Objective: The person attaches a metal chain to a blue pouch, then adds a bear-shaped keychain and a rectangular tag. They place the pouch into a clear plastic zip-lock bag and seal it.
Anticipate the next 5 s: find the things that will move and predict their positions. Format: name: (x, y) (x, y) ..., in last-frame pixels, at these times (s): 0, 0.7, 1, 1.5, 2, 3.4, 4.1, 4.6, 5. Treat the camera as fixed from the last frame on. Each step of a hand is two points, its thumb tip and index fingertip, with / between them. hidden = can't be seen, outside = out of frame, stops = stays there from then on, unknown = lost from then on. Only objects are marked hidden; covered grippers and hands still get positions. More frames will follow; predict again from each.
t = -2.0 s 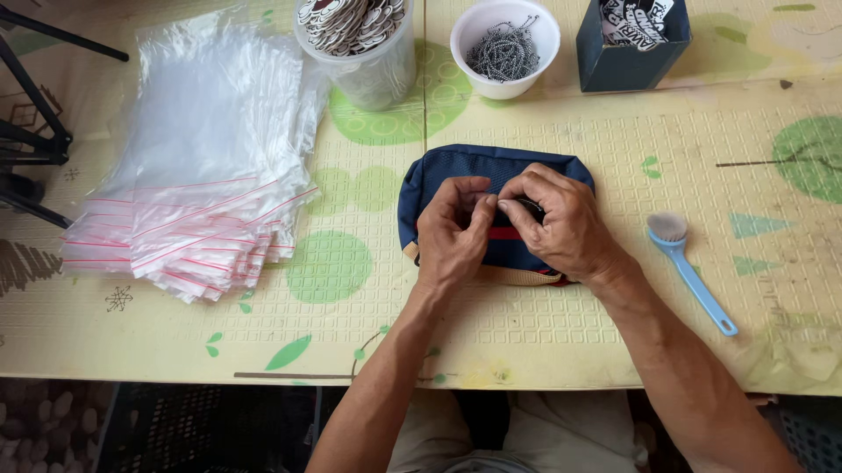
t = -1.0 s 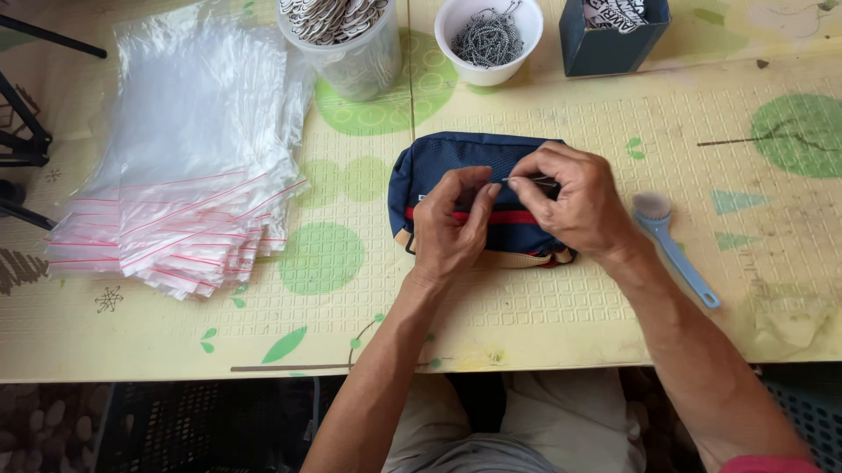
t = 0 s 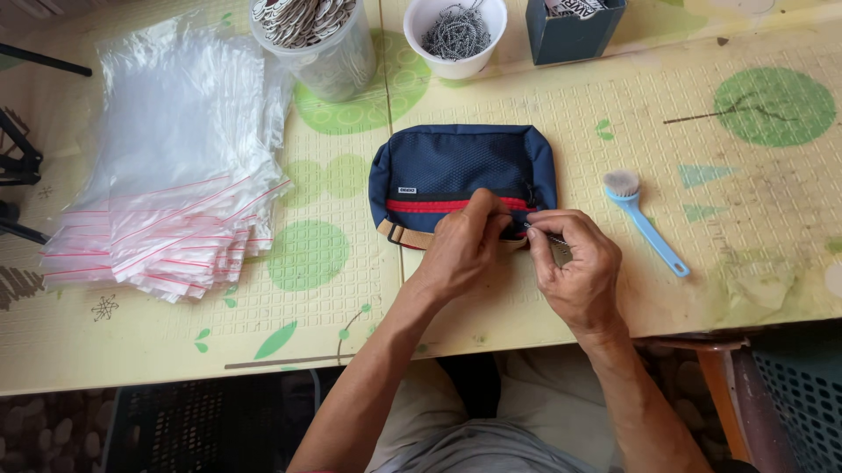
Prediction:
small metal ball chain: (529, 226) (516, 230) (512, 230) (510, 231) (507, 229) (512, 242) (509, 242) (514, 241) (516, 240)
left hand: (505, 223)/(502, 216) (505, 217)/(510, 214) (504, 218)/(509, 216) (504, 220)/(508, 219) (503, 234)/(512, 220) (505, 242)/(509, 216) stops
right hand: (533, 224)/(532, 229) (521, 226)/(520, 234) (520, 225)/(515, 233) (516, 229)/(513, 234) (512, 230)/(512, 236) (521, 239)/(516, 247) (511, 247)/(512, 245) (518, 238)/(519, 243) (524, 234)/(518, 246)

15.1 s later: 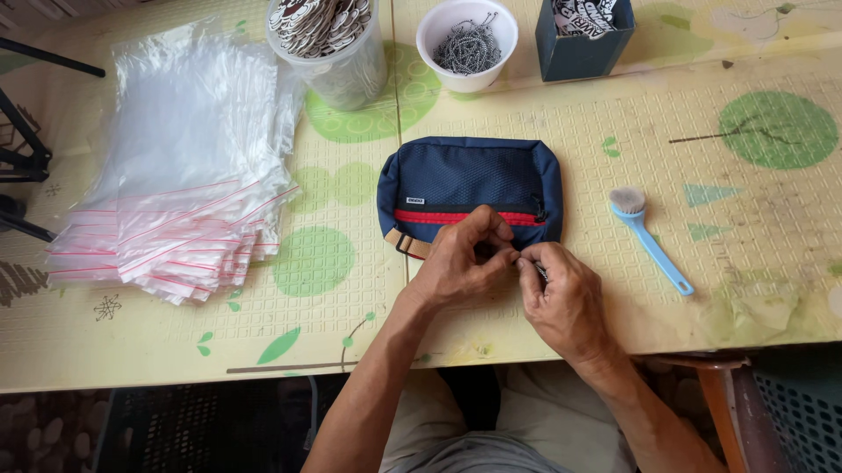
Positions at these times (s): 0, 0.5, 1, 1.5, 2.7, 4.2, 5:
right hand: (522, 258)/(523, 260) (522, 257)/(521, 262) (524, 257)/(521, 260) (523, 258)/(521, 260) (541, 243)/(527, 253) (518, 257)/(522, 255) (524, 255)/(523, 257)

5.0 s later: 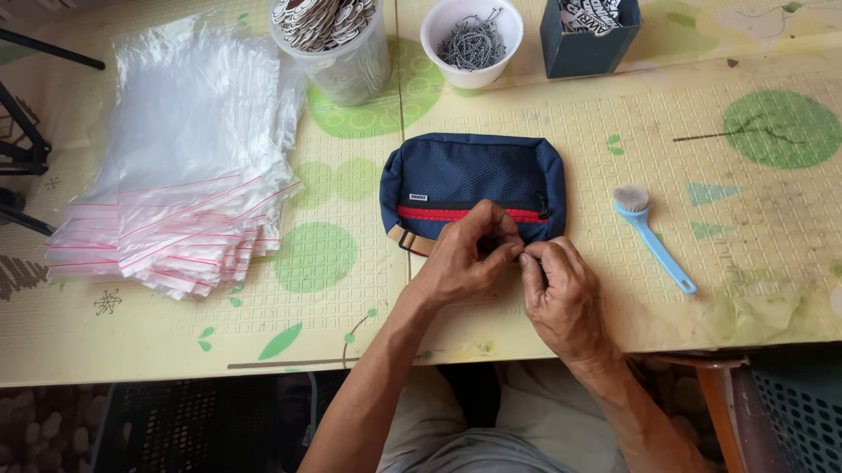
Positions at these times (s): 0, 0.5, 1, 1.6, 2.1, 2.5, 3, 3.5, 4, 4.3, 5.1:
brown and white bear-shaped tag: hidden hidden hidden hidden hidden outside outside (275, 4) (474, 218) (502, 255) (497, 248)
left hand: (516, 250)/(515, 234) (514, 249)/(513, 236) (515, 244)/(514, 231) (498, 216)/(491, 202) (318, 17)/outside (320, 12)/outside (331, 16)/outside (255, 14)/(250, 19) (463, 226)/(471, 217) (486, 269)/(487, 265) (485, 258)/(493, 249)

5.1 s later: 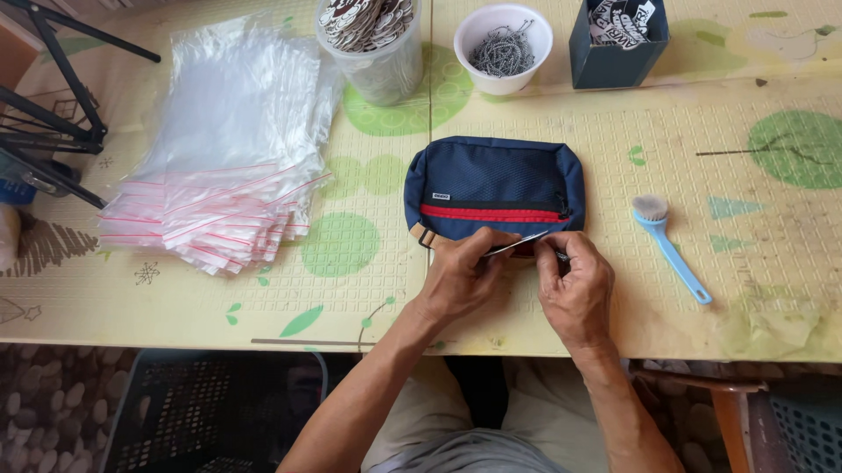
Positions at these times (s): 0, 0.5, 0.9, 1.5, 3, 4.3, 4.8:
brown and white bear-shaped tag: (516, 244) (518, 247) (525, 250) (532, 252) (527, 228) (532, 228) (535, 227)
left hand: (504, 253)/(512, 245) (501, 261)/(514, 248) (521, 259)/(515, 261) (534, 236)/(538, 225) (537, 271)/(537, 252) (546, 253)/(545, 243) (552, 258)/(545, 245)
right hand: (541, 241)/(542, 246) (542, 241)/(543, 246) (543, 245)/(540, 247) (547, 249)/(543, 250) (546, 247)/(545, 251) (572, 239)/(563, 245) (565, 255)/(560, 246)

